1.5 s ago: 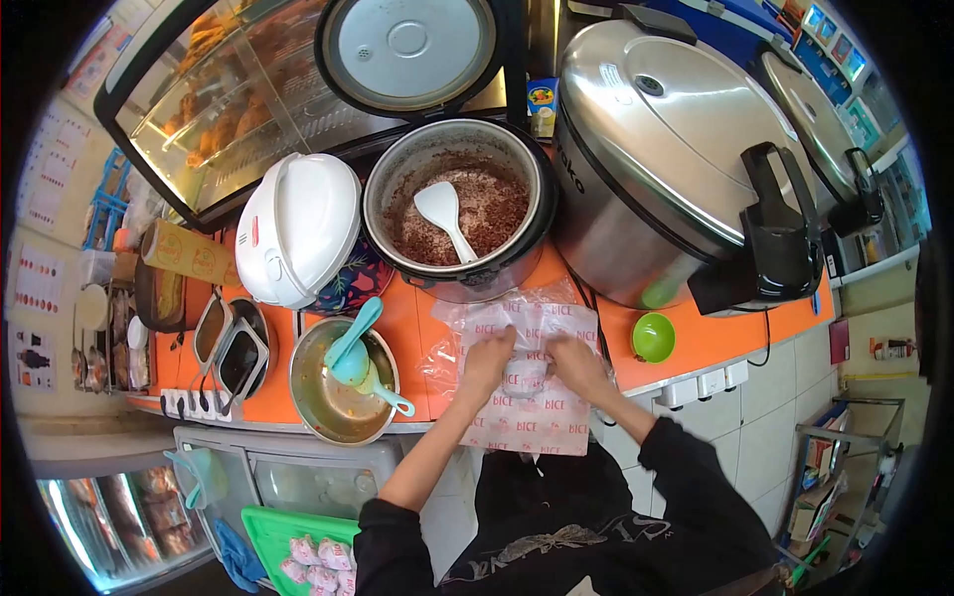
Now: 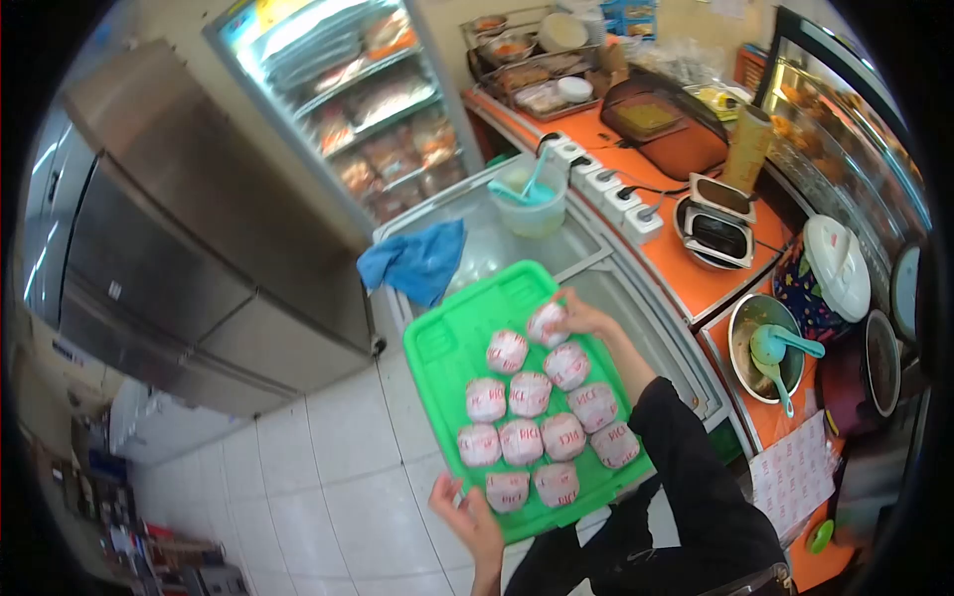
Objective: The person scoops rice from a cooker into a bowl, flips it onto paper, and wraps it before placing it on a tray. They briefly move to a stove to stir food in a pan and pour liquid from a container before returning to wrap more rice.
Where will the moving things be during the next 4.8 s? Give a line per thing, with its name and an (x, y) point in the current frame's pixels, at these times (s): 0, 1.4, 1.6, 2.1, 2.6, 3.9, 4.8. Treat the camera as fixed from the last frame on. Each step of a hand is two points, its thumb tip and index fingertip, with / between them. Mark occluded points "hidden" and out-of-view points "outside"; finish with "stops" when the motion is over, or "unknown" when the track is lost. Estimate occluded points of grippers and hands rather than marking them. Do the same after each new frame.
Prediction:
small green bowl: (820, 536) (785, 443) (789, 437) (806, 461) (803, 462) (856, 365) (794, 450)
white rice paddle: hidden (852, 360) (845, 363) (863, 392) (849, 388) hidden (852, 370)
paper-wrapped rice packet: (547, 323) (794, 354) hidden hidden hidden hidden hidden
left hand: (475, 488)/(445, 473) (836, 471)/(850, 415) (845, 445)/(854, 381) (858, 413)/(867, 368) (859, 417)/(866, 369) (895, 362)/(895, 289) (855, 418)/(855, 364)
right hand: (542, 326)/(547, 296) (862, 370)/(867, 368) (853, 376)/(856, 378) (880, 388)/(879, 393) (864, 377)/(863, 381) unknown

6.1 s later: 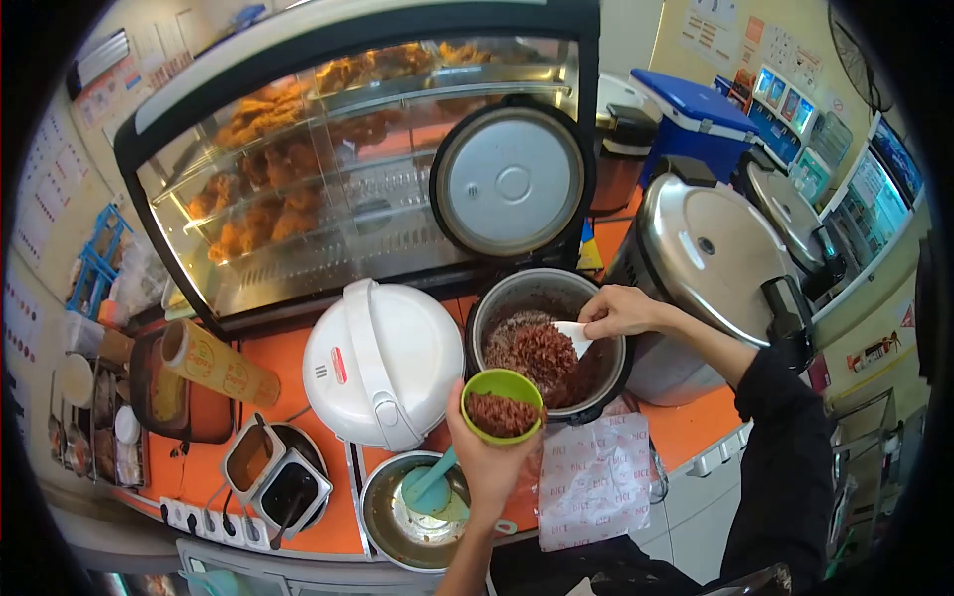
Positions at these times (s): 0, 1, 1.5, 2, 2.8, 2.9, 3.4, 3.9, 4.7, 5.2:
small green bowl: (502, 408) (520, 356) (574, 452) (550, 452) (540, 333) (545, 329) (554, 328) (509, 348) (539, 457) (534, 461)
white rice paddle: (566, 337) (568, 352) (569, 358) (521, 372) (558, 325) (564, 329) (570, 328) (599, 325) (500, 322) (542, 366)
left hand: (542, 427)/(460, 383) (565, 385)/(478, 331) (606, 471)/(547, 431) (581, 475)/(530, 426) (563, 353)/(483, 289) (581, 349)/(496, 283) (587, 354)/(512, 282) (545, 378)/(458, 318) (571, 486)/(514, 430) (565, 487)/(508, 431)
right hand: (586, 336)/(585, 335) (626, 315)/(621, 309) (574, 349)/(570, 329) (532, 367)/(534, 353) (596, 361)/(589, 338) (600, 379)/(589, 353) (602, 353)/(593, 374) (620, 355)/(637, 357) (536, 337)/(535, 332) (570, 369)/(571, 367)

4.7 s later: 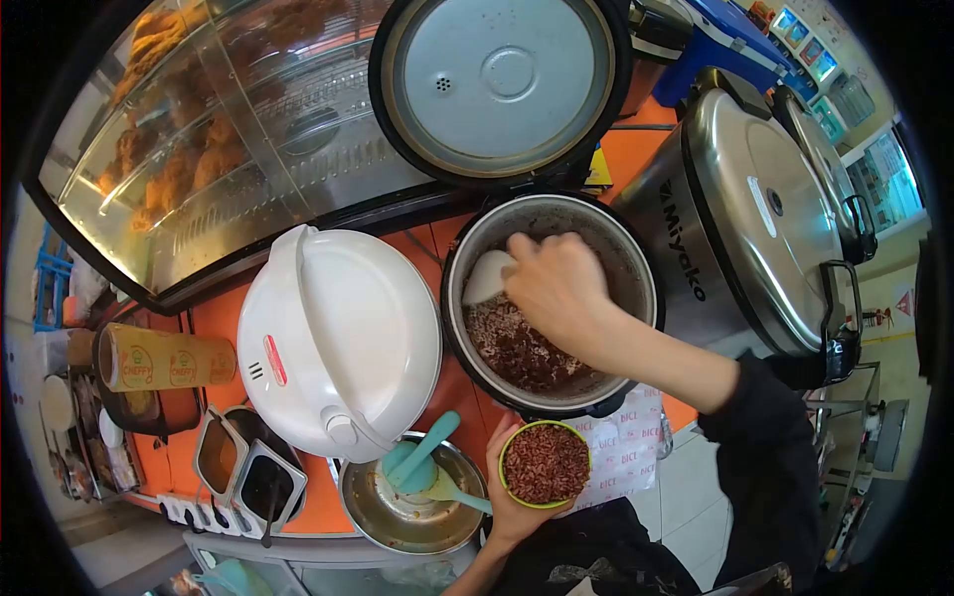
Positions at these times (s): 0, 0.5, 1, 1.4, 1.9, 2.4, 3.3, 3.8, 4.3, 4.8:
small green bowl: (544, 463) (538, 471) (541, 470) (537, 471) (554, 469) (475, 435) (594, 343) (563, 345) (549, 351) (465, 488)
white rice paddle: (489, 277) (553, 334) (509, 307) (584, 299) (537, 345) (569, 307) (572, 282) (571, 293) (556, 298) (526, 355)
left hand: (582, 498)/(513, 429) (574, 499)/(505, 434) (573, 503)/(514, 431) (570, 502)/(513, 432) (582, 500)/(524, 432) (536, 454)/(417, 404) (617, 365)/(542, 263) (602, 370)/(493, 278) (602, 376)/(461, 305) (532, 510)/(440, 451)
right hand: (542, 300)/(540, 292) (585, 342)/(585, 336) (567, 325)/(568, 327) (609, 283)/(620, 283) (553, 339)/(555, 323) (613, 328)/(605, 314) (671, 378)/(665, 352) (667, 401)/(667, 370) (652, 401)/(652, 362) (565, 350)/(568, 351)

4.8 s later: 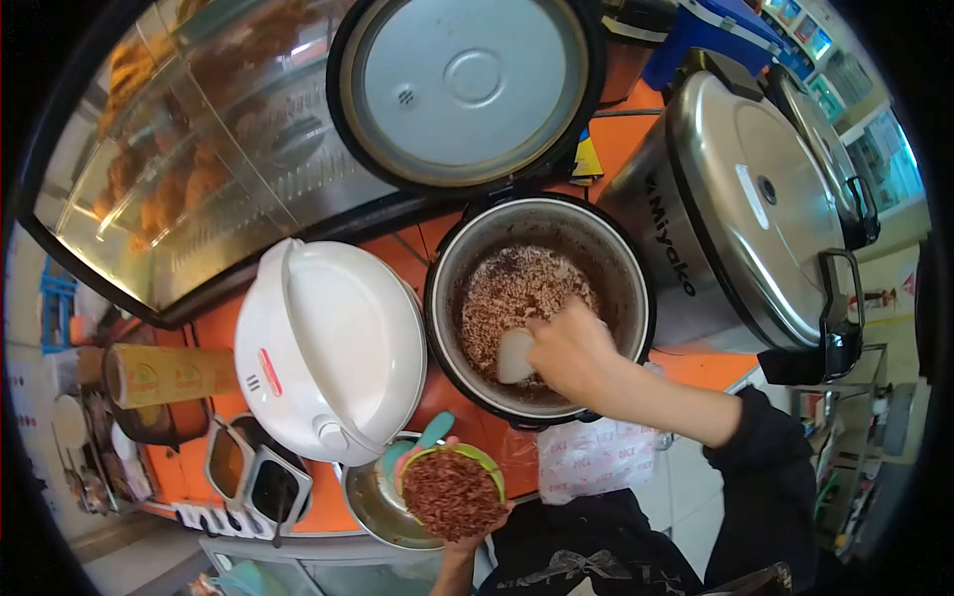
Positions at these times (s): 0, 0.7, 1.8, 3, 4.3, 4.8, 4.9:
small green bowl: (453, 489) (546, 467) (528, 381) (635, 442) (702, 370) stops
white rice paddle: (517, 353) (547, 348) (586, 252) (539, 292) stops
printed rice wrapping paper: (596, 454) (596, 454) (596, 454) (596, 454) (603, 437) stops
left hand: (520, 510)/(428, 454) (581, 498)/(513, 439) (593, 433)/(494, 402) (594, 483)/(598, 467) (630, 498)/(621, 485) (612, 482)/(606, 479) (614, 481)/(609, 476)
right hand: (550, 350)/(554, 352) (553, 337)/(555, 320) (668, 423)/(670, 399) (633, 463)/(647, 430) (647, 483)/(653, 474) (638, 493)/(645, 469) (637, 493)/(644, 470)

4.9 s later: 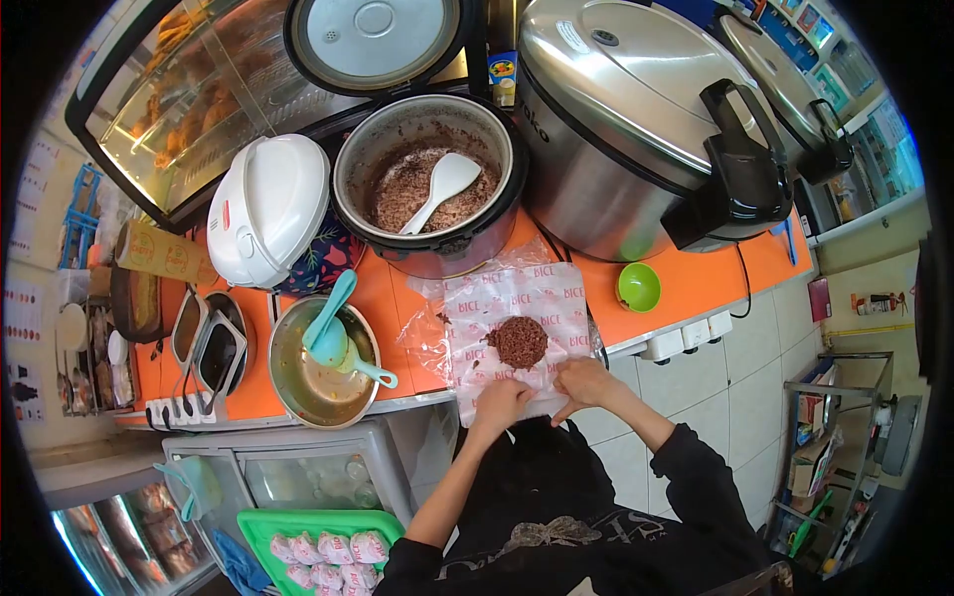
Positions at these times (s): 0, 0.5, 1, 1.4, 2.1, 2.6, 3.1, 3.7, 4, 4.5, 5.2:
printed rice wrapping paper: (520, 341) (515, 321) (513, 326) (515, 329) (518, 330) (522, 345) (525, 332) (514, 332) (549, 358) (532, 339) (345, 449)
printed rice wrapping paper: hidden (529, 393) (529, 393) (529, 393) (529, 393) (529, 393) (529, 393) (529, 393) (529, 428) (491, 398) (465, 449)
left hand: (532, 397)/(527, 390) (475, 350)/(472, 337) (469, 367)/(461, 366) (490, 363)/(478, 358) (505, 333)/(473, 314) (490, 368)/(491, 360) (496, 319)/(500, 307) (498, 341)/(504, 322) (538, 360)/(527, 347) (515, 335)/(527, 339) (548, 452)/(545, 442)
right hand: (557, 416)/(567, 389) (570, 324)/(571, 322) (558, 322)/(555, 318) (529, 298)/(513, 279) (567, 361)/(556, 353) (562, 370)/(559, 356) (543, 324)/(537, 315) (505, 341)/(529, 322) (547, 338)/(538, 328) (526, 348)/(541, 318) (382, 469)/(344, 416)

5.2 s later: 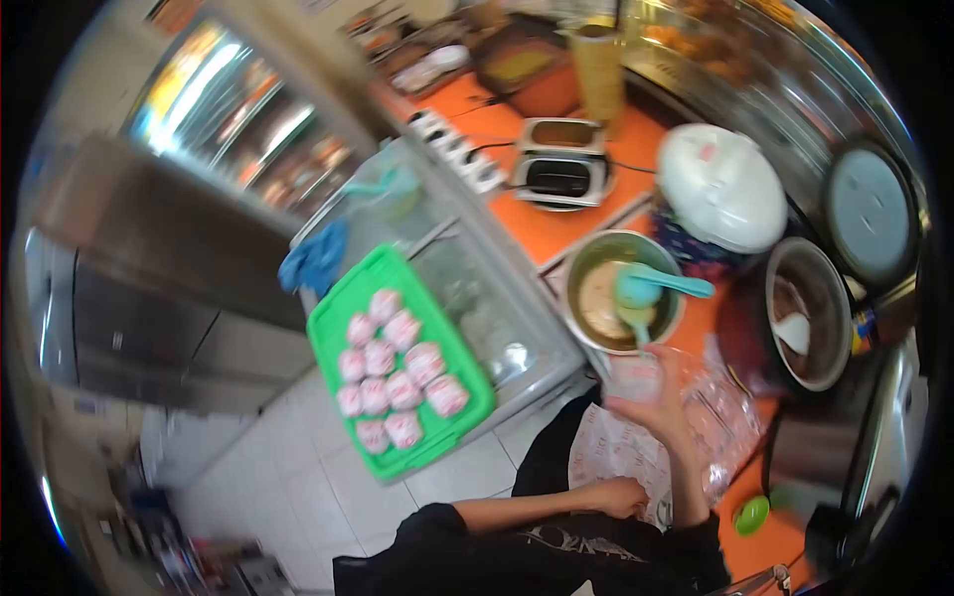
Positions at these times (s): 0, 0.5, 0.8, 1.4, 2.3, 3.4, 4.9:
small green bowl: (751, 516) (751, 516) (751, 516) (752, 553) hidden hidden hidden
printed rice wrapping paper: (634, 377) (376, 358) (391, 376) hidden hidden hidden hidden
printed rice wrapping paper: (616, 454) (654, 472) (677, 482) (720, 500) hidden hidden hidden
left hand: (635, 518)/(637, 511) (584, 502)/(590, 491) (557, 488)/(564, 474) (679, 477)/(689, 488) outside outside unknown
right hand: (610, 408)/(641, 355) (372, 369)/(372, 329) (458, 400)/(452, 356) (743, 559)/(749, 553) outside outside unknown

